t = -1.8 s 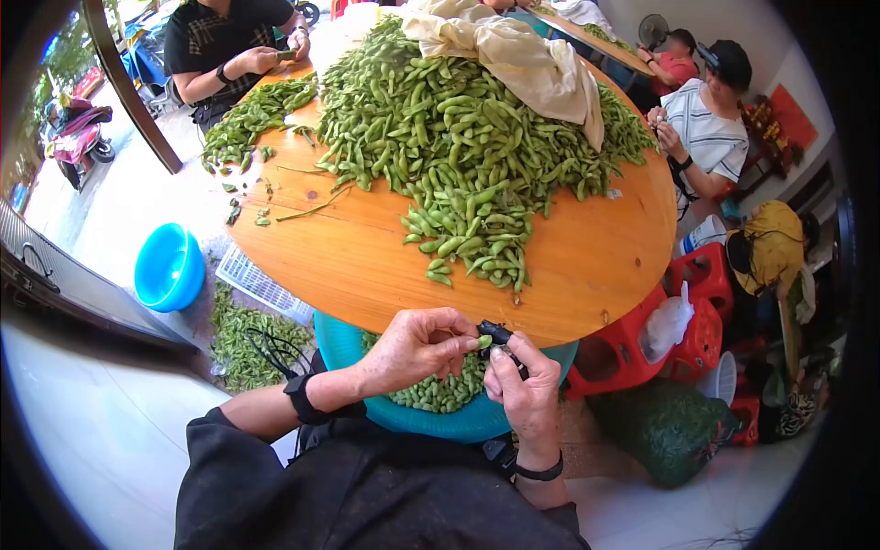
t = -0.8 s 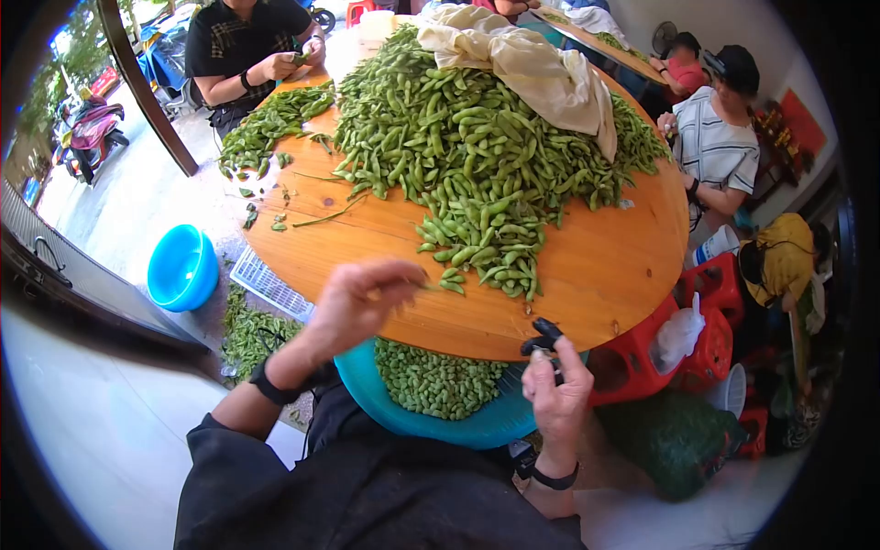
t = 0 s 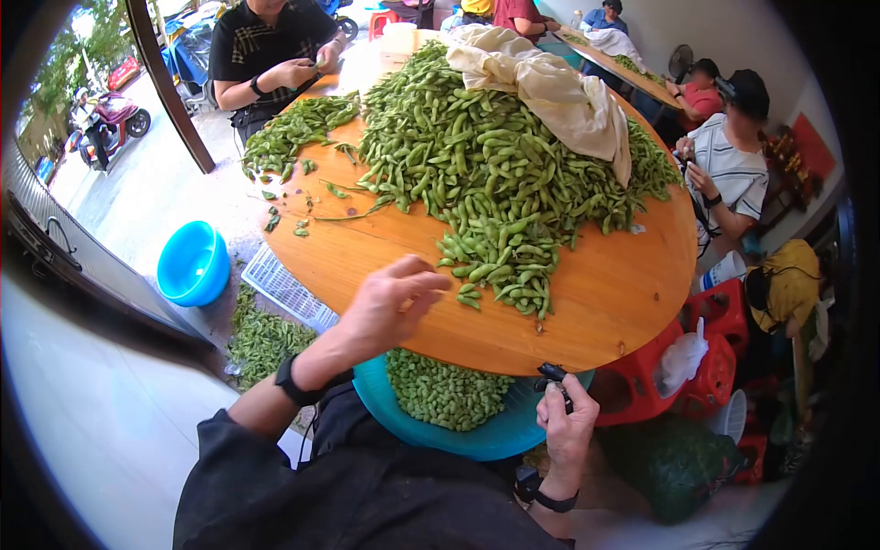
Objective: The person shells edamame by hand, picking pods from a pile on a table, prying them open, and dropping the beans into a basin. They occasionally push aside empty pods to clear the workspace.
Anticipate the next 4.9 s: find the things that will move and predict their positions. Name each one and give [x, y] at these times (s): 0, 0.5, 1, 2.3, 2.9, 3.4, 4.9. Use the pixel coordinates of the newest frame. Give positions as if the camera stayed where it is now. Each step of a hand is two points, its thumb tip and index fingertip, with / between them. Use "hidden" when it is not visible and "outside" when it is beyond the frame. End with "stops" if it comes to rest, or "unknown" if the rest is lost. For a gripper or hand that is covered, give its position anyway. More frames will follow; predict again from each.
green edamame pod: [467, 301] [477, 299] [515, 355] [508, 365] [495, 368] [489, 365] hidden
left hand: [435, 296]/[446, 283] [472, 312]/[478, 304] [503, 360]/[496, 342] [481, 388]/[502, 351] [486, 360]/[489, 368] [485, 372]/[487, 364] [325, 248]/[336, 218]
right hand: [551, 385]/[544, 378] [539, 377]/[532, 366] [516, 370]/[508, 366] [513, 370]/[514, 365] [504, 383]/[506, 381] [503, 382]/[506, 374] [612, 406]/[614, 407]

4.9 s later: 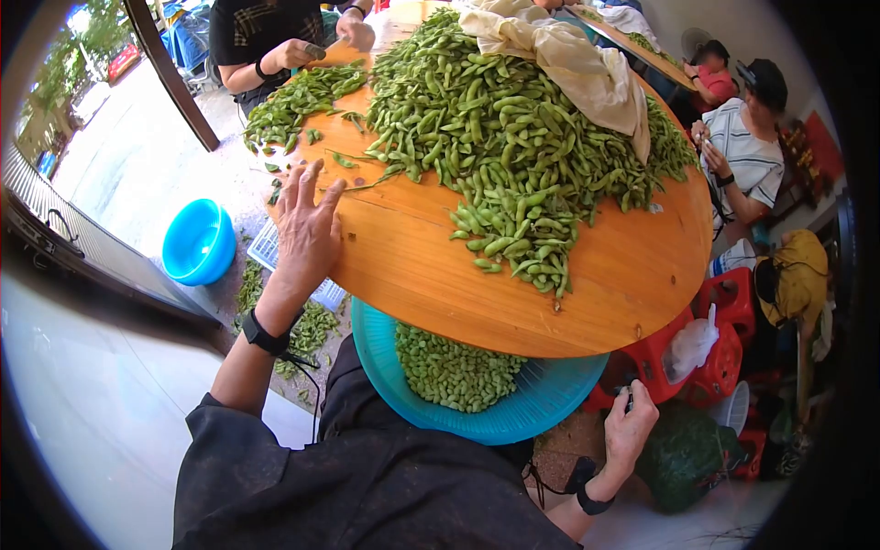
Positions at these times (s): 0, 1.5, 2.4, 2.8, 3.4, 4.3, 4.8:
green edamame pod: hidden hidden hidden hidden [492, 249] [514, 361] [518, 375]
left hand: [331, 221]/[343, 188] [522, 332]/[511, 336] [458, 388]/[450, 381] [471, 384]/[468, 379] [484, 276]/[488, 264] [513, 362]/[507, 366] [514, 368]/[507, 377]
right hand: [627, 391]/[628, 393] [534, 352]/[522, 346] [545, 383]/[547, 382] [510, 388]/[519, 377] [644, 386]/[648, 382] [520, 376]/[516, 370] [520, 387]/[521, 380]

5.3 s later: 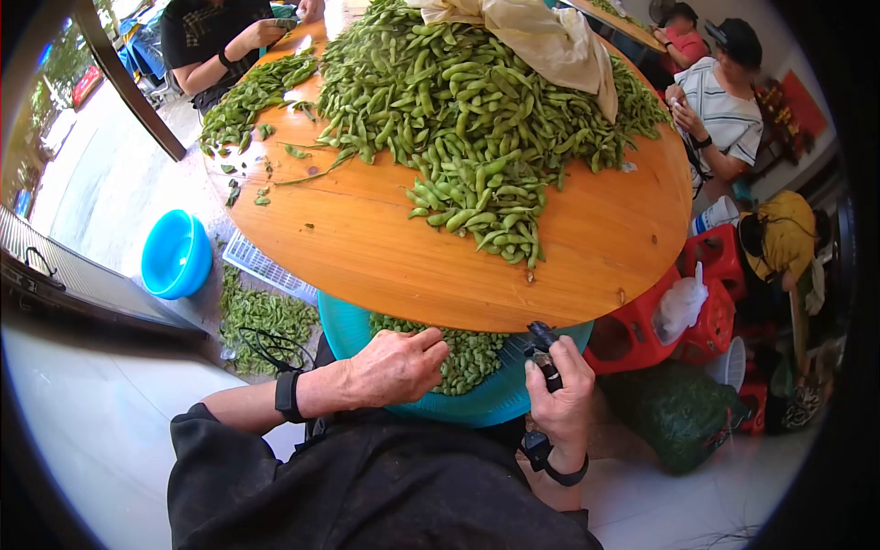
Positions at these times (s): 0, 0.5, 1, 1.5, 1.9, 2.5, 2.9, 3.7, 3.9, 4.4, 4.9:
green edamame pod: hidden hidden hidden [523, 283] [508, 318] [496, 332] [489, 325] [498, 334] [592, 355] hidden hidden
green edamame pod: hidden hidden hidden hidden hidden hidden hidden hidden hidden [495, 249] [509, 311]
left hand: [430, 369]/[426, 362] [521, 365]/[528, 359] [507, 277]/[527, 263] [511, 298]/[511, 285] [495, 330]/[482, 325] [498, 343]/[497, 325] [488, 329]/[508, 320] [479, 342]/[505, 340] [470, 373]/[492, 360] [481, 264]/[486, 248] [493, 310]/[490, 310]
right hand: [536, 363]/[542, 356] [547, 356]/[552, 362] [627, 356]/[630, 354] [541, 325]/[533, 303] [517, 333]/[503, 324] [501, 351]/[502, 346] [495, 341]/[500, 331] [511, 345]/[503, 339] [605, 368]/[601, 358] [586, 354]/[586, 343] [519, 326]/[506, 315]

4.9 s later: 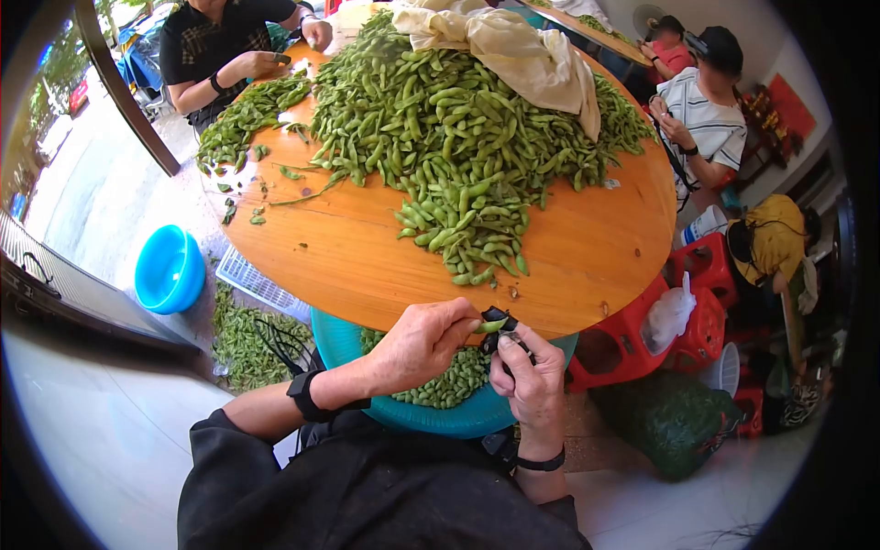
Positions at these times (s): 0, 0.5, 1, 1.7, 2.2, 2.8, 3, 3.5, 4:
green edamame pod: [492, 324] [489, 336] [481, 351] [473, 357] [484, 350] [485, 360] [488, 359] [485, 359] [510, 372]
left hand: [477, 324]/[475, 324] [473, 337]/[474, 331] [479, 350]/[471, 359] [465, 351]/[480, 351] [473, 354]/[472, 344] [477, 363]/[468, 375] [477, 359]/[469, 373] [473, 349]/[472, 363] [475, 380]/[471, 376]
right hand: [503, 339]/[490, 329] [496, 351]/[487, 344] [492, 358]/[486, 355] [481, 365]/[484, 359] [486, 359]/[491, 344] [484, 363]/[493, 340] [485, 364]/[490, 339] [478, 364]/[485, 333] [516, 378]/[527, 362]

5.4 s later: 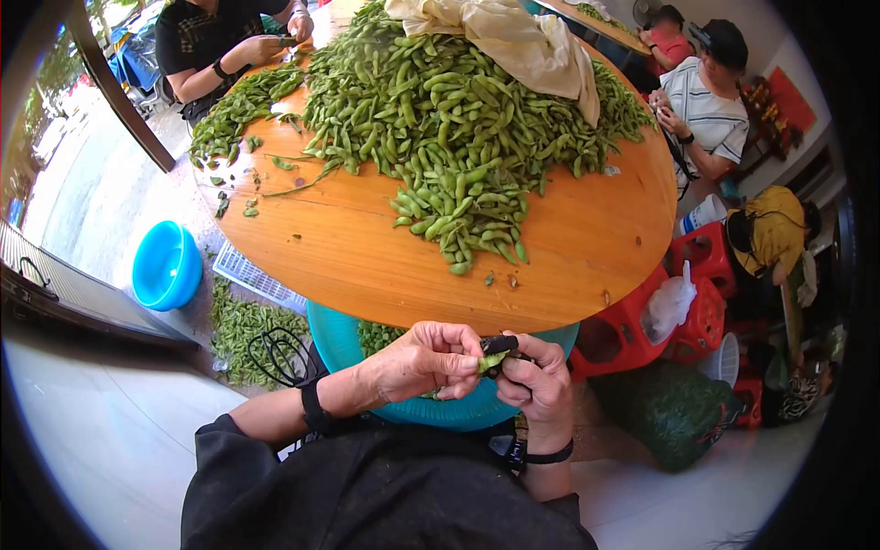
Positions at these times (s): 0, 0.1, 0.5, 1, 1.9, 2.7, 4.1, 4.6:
green edamame pod: [461, 267] [461, 267] [461, 267] [461, 267] [461, 267] [461, 254] [477, 332] [465, 338]
left hand: [474, 358]/[474, 363] [483, 362]/[479, 366] [476, 360]/[459, 383] [458, 362]/[468, 363] [502, 356]/[503, 351] [455, 273]/[456, 264] [461, 338]/[463, 315] [461, 358]/[468, 325]
right hand: [508, 360]/[497, 346] [505, 363]/[494, 352] [490, 372]/[488, 372] [499, 363]/[501, 364] [598, 381]/[600, 371] [587, 360]/[587, 357] [484, 345]/[473, 337] [472, 360]/[472, 352]

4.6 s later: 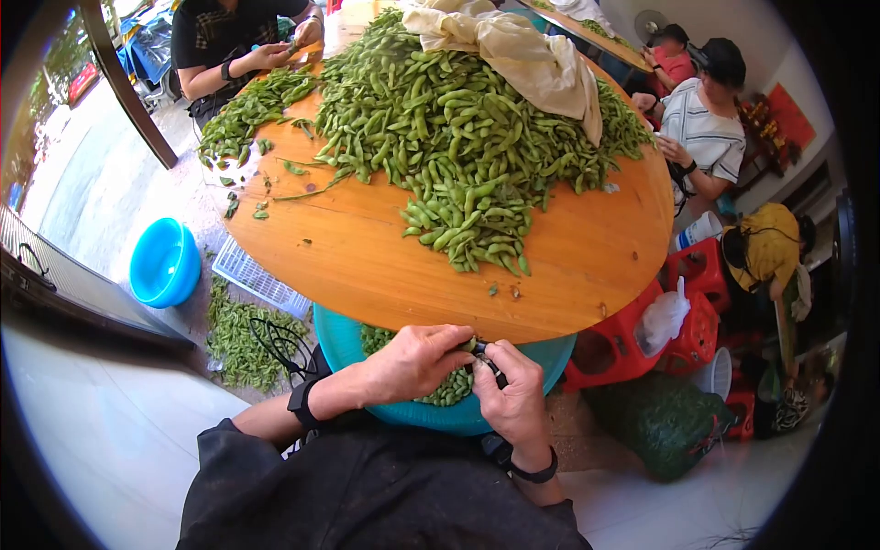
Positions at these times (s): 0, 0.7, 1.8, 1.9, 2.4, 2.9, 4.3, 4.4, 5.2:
green edamame pod: [470, 345] [588, 369] hidden hidden hidden hidden hidden hidden hidden
green edamame pod: hidden hidden [482, 324] [482, 326] [473, 351] [466, 348] [461, 352] [467, 356] hidden
left hand: [466, 363]/[474, 332] [462, 370]/[481, 353] [469, 330]/[462, 324] [469, 331]/[463, 329] [474, 362]/[478, 342] [460, 340]/[482, 337] [454, 350]/[485, 333] [457, 351]/[487, 331] [441, 256]/[446, 241]
right hand: [477, 366]/[477, 358] [590, 383]/[592, 381] [489, 340]/[473, 331] [489, 340]/[475, 331] [479, 366]/[476, 361] [476, 361]/[479, 351] [467, 366]/[471, 354] [474, 361]/[478, 351] [597, 376]/[599, 373]

